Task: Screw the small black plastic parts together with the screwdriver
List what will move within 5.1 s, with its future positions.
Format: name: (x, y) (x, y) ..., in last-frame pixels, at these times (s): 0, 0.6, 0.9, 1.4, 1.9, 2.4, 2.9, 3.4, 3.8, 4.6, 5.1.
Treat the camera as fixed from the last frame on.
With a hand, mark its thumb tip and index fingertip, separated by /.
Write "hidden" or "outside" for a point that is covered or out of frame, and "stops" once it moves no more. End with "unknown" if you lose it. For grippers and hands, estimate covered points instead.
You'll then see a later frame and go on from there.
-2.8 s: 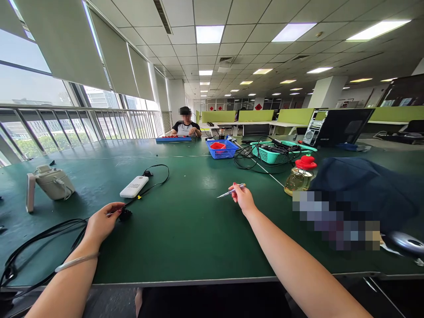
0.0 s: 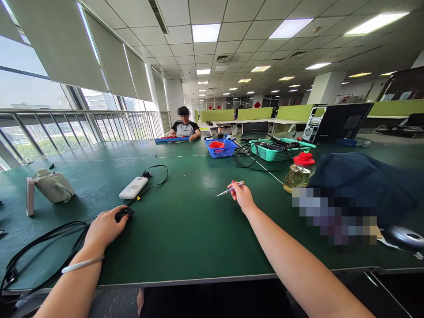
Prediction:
silver screwdriver: (231, 189) (230, 190) (223, 194) (227, 194) (227, 195) (224, 202) (223, 206) (223, 211) stops
black plastic housing: (123, 215) (124, 213) (168, 205) (212, 197) stops
left hand: (126, 215)/(126, 207) (129, 213)/(128, 207) (170, 210)/(172, 202) (213, 200)/(215, 192) (213, 203)/(214, 195) stops
right hand: (230, 179)/(228, 189) (230, 180)/(228, 189) (225, 184)/(224, 193) (227, 178)/(229, 190) (223, 190)/(223, 199) (217, 199)/(217, 205) (216, 203)/(219, 209) (215, 207)/(222, 213) stops

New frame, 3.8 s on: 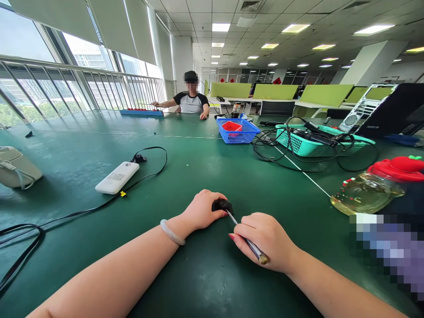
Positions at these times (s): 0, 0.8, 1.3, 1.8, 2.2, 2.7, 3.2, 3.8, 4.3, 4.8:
silver screwdriver: (248, 241) (248, 239) (250, 241) (249, 238) (252, 234) (266, 219) (251, 234) (250, 227) (262, 208) (252, 219)
left hand: (226, 212)/(228, 203) (226, 213)/(228, 203) (226, 213)/(228, 203) (225, 213)/(228, 203) (225, 213)/(227, 202) (226, 213)/(227, 203) (225, 213)/(227, 203) (226, 213)/(227, 203) (227, 218)/(227, 183) (226, 218)/(231, 195)
right hand: (233, 231)/(243, 242) (236, 228)/(244, 240) (236, 232)/(245, 243) (237, 229)/(244, 241) (239, 224)/(244, 237) (256, 209)/(255, 225) (239, 228)/(241, 237) (239, 223)/(240, 233) (255, 195)/(253, 211) (239, 212)/(244, 226)

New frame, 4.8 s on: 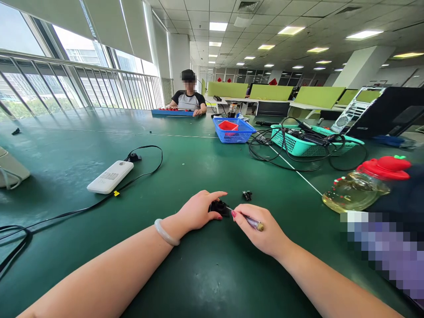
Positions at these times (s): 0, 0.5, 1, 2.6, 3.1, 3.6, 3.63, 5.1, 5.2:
silver screwdriver: (246, 218) (253, 216) (246, 232) (249, 216) (260, 204) (268, 195) stops
black plastic housing: (219, 208) (219, 209) (219, 209) (218, 206) (220, 208) (220, 208) (220, 206) (198, 206) (178, 209)
left hand: (221, 218)/(226, 194) (222, 220)/(227, 193) (221, 219)/(227, 194) (222, 213)/(227, 194) (206, 198)/(213, 189) (219, 201)/(221, 193) (221, 206)/(224, 196) (203, 211)/(204, 205) (181, 212)/(182, 208)
right hand: (234, 211)/(239, 225) (241, 205)/(247, 226) (233, 227)/(243, 241) (239, 212)/(237, 221) unknown

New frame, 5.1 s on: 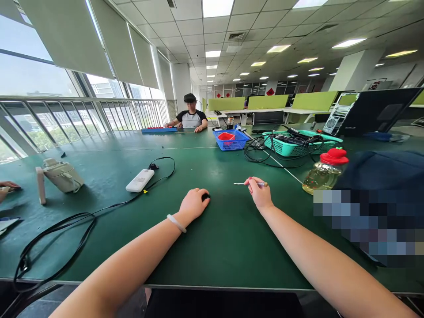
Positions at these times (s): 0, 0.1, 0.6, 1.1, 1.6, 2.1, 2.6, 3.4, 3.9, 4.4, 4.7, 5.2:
black plastic housing: (205, 197) (191, 199) (132, 204) (128, 208) (130, 209) (129, 208) (129, 208) (129, 208) (129, 208) (129, 208) (129, 208) (130, 204)
left hand: (209, 199)/(209, 196) (193, 200)/(194, 198) (139, 201)/(137, 199) (122, 194)/(126, 196) (126, 201)/(126, 203) (129, 203)/(129, 203) (119, 201)/(118, 203) (120, 207)/(111, 215) (121, 209)/(111, 217) (118, 208)/(111, 203) (122, 199)/(115, 190) (134, 202)/(130, 190)

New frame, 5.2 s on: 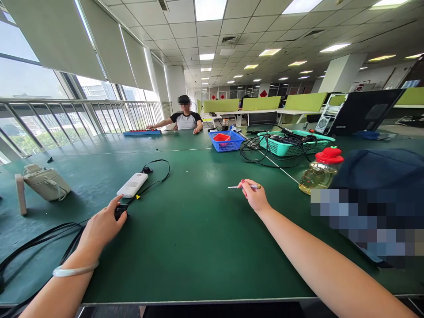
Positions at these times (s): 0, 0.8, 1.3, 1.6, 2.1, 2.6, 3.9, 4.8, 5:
silver screwdriver: (244, 186) (244, 186) (238, 186) (235, 184) (233, 203) (235, 205) (229, 214) (233, 208) (232, 208)
black plastic housing: (121, 211) (122, 214) (188, 202) (220, 197) stops
left hand: (125, 209)/(120, 196) (127, 211)/(125, 200) (189, 207)/(193, 191) (219, 200)/(225, 188) (218, 201)/(219, 195) stops
right hand: (241, 180)/(239, 190) (241, 180)/(239, 190) (233, 187)/(231, 188) (232, 189)/(228, 185) (224, 200)/(232, 209) (224, 204)/(233, 212) (221, 215)/(228, 218) (224, 204)/(229, 212) (223, 204)/(229, 212)

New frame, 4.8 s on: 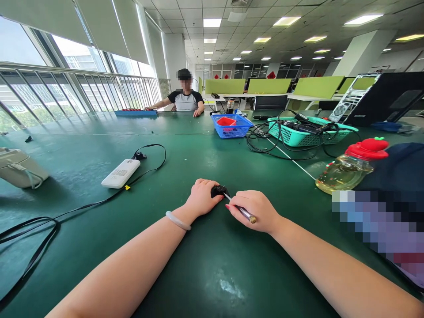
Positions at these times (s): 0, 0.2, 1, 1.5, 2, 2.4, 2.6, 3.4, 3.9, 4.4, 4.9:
silver screwdriver: (240, 208) (240, 208) (243, 205) (241, 210) (241, 209) (242, 206) (245, 192) (247, 184) (244, 196) (241, 198) (249, 188)
small black plastic insert: hidden hidden hidden hidden hidden hidden (226, 185) (229, 176) stops
right hand: (230, 204)/(235, 213) (229, 204)/(235, 213) (234, 201)/(232, 206) (232, 204)/(236, 213) (231, 204)/(235, 212) (233, 201)/(236, 210) (237, 189)/(237, 193) (241, 181)/(241, 189) (238, 195)/(235, 199) (235, 196)/(233, 202) (244, 185)/(241, 192)

